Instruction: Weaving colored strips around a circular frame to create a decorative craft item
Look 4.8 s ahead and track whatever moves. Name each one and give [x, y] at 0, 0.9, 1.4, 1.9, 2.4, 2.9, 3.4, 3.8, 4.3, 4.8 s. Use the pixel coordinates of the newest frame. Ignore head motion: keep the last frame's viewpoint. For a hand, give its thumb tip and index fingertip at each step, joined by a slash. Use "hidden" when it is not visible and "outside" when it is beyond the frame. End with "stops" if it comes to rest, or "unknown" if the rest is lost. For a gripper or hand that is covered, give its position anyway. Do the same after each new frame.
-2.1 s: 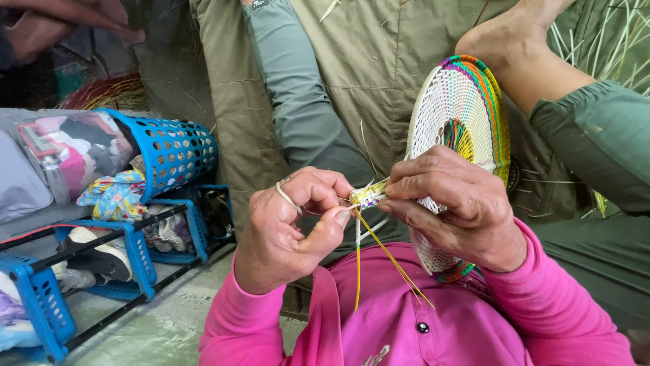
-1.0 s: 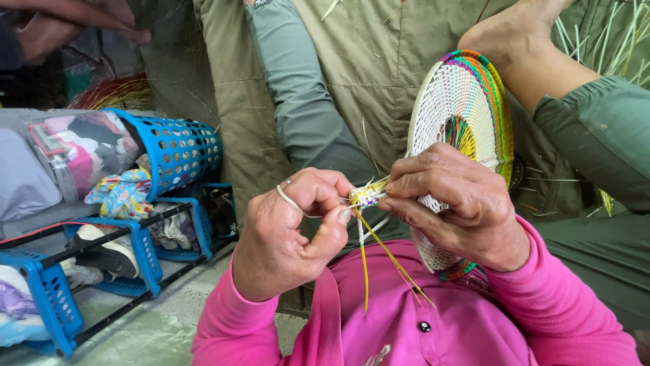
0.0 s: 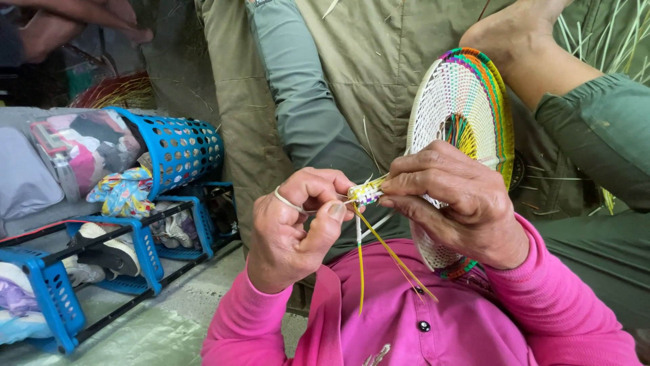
left hand: [339, 208]/[338, 205] [353, 192]/[353, 190] [347, 213]/[341, 211] [348, 214]/[340, 213] [348, 214]/[340, 213] [349, 214]/[341, 216] [353, 211]/[344, 212] [348, 207]/[339, 204] [348, 207]/[342, 202] [351, 199]/[347, 198]

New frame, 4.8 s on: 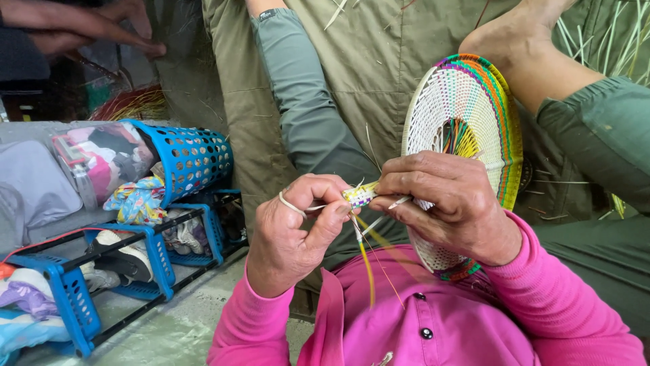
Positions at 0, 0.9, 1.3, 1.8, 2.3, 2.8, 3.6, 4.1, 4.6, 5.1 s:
left hand: [345, 205]/[340, 205] [362, 219]/[340, 200] [354, 210]/[329, 186] [362, 200]/[348, 190] [345, 195]/[342, 181] [349, 198]/[350, 182] [349, 196]/[348, 182] [351, 195]/[350, 177] [347, 194]/[356, 181] [348, 201]/[350, 179]
right hand: [381, 209]/[382, 193] [374, 211]/[371, 197] [426, 178]/[428, 181] [416, 265]/[427, 262] [389, 197]/[381, 184] [402, 202]/[379, 186] [384, 187]/[379, 183] [390, 194]/[372, 179] [395, 194]/[378, 177] [397, 199]/[379, 176]

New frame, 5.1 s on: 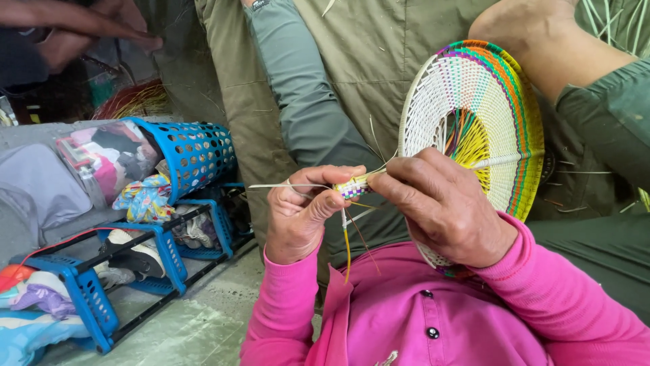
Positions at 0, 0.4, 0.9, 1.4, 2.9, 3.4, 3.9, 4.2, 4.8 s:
left hand: [342, 202]/[344, 178] [343, 198]/[347, 180] [344, 199]/[345, 180] [344, 195]/[344, 175] [337, 201]/[344, 190] [319, 212]/[330, 222] [327, 205]/[316, 205] stops
right hand: [393, 198]/[372, 175] [387, 195]/[369, 178] [399, 204]/[366, 177] [399, 196]/[365, 176] [374, 191]/[374, 187] [375, 190]/[373, 186] [367, 197]/[367, 184] stops

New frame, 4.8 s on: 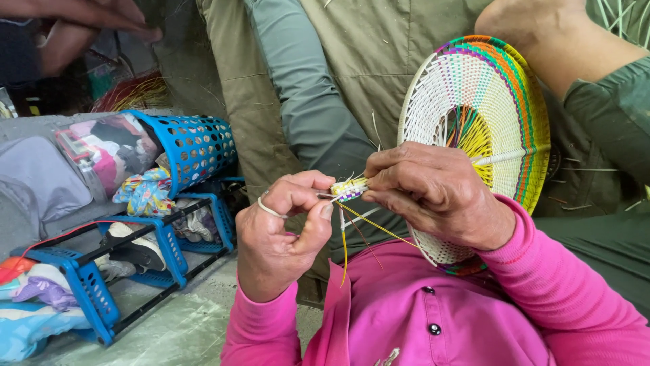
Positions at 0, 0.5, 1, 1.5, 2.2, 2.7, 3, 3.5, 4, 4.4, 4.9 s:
left hand: [327, 205]/[317, 208] [329, 208]/[320, 208] [337, 195]/[328, 193] [338, 189]/[330, 185] [360, 203]/[350, 195] [357, 203]/[345, 194] [331, 202]/[320, 198] [323, 205]/[315, 202] stops
right hand: [371, 202]/[378, 191] [368, 201]/[380, 193] [372, 201]/[374, 190] [369, 193]/[368, 187] [366, 198]/[366, 190] [372, 194]/[374, 189] [364, 199]/[363, 184] [365, 196]/[367, 186] stops

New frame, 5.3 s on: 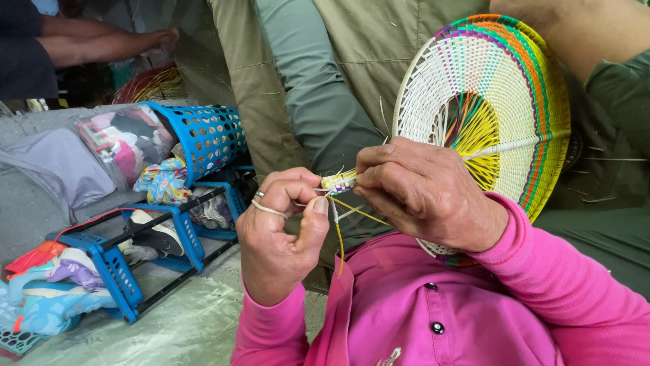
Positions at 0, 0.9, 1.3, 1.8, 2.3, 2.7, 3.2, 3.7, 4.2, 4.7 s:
round multicolored woven fan with handle: [476, 137] [475, 136] [474, 135] [451, 146] [443, 151] [429, 153] [444, 144] [455, 144] [461, 141] [464, 141]
left hand: [322, 203]/[314, 199] [326, 192]/[319, 189] [336, 188]/[323, 186] [347, 203]/[336, 173] [330, 192]/[329, 170] [313, 182]/[330, 170] [330, 182]/[330, 165] [333, 181]/[334, 164] [333, 179]/[337, 159] [337, 182]/[339, 156]
right hand: [360, 191]/[366, 184] [363, 189]/[358, 173] [363, 189]/[357, 169] [400, 162]/[398, 153] [407, 157]/[426, 113] [391, 174]/[386, 167] [400, 171]/[369, 163] [404, 174]/[372, 168] [392, 169]/[369, 162] [397, 177]/[370, 163]

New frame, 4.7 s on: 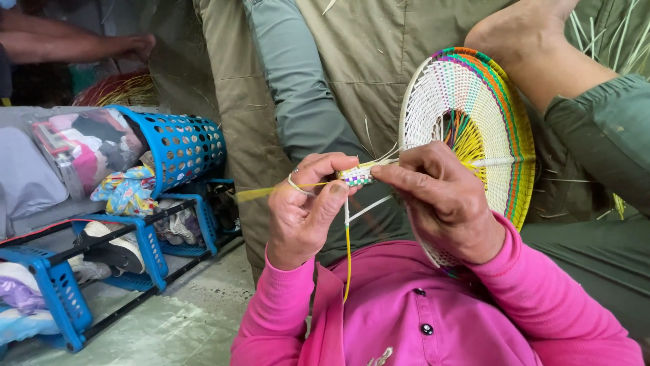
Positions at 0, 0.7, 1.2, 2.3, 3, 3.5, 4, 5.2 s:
left hand: [347, 188]/[350, 164] [350, 196]/[351, 178] [358, 198]/[350, 175] [342, 204]/[331, 199] [325, 208]/[320, 203] [326, 208]/[320, 206] [331, 205]/[325, 202] [336, 191]/[330, 189]
right hand: [398, 187]/[377, 172] [397, 196]/[373, 183] [383, 189]/[377, 183] [378, 196]/[376, 186] [378, 197]/[378, 188] [377, 199]/[384, 191] [375, 196]/[382, 188] [379, 194]/[377, 178]

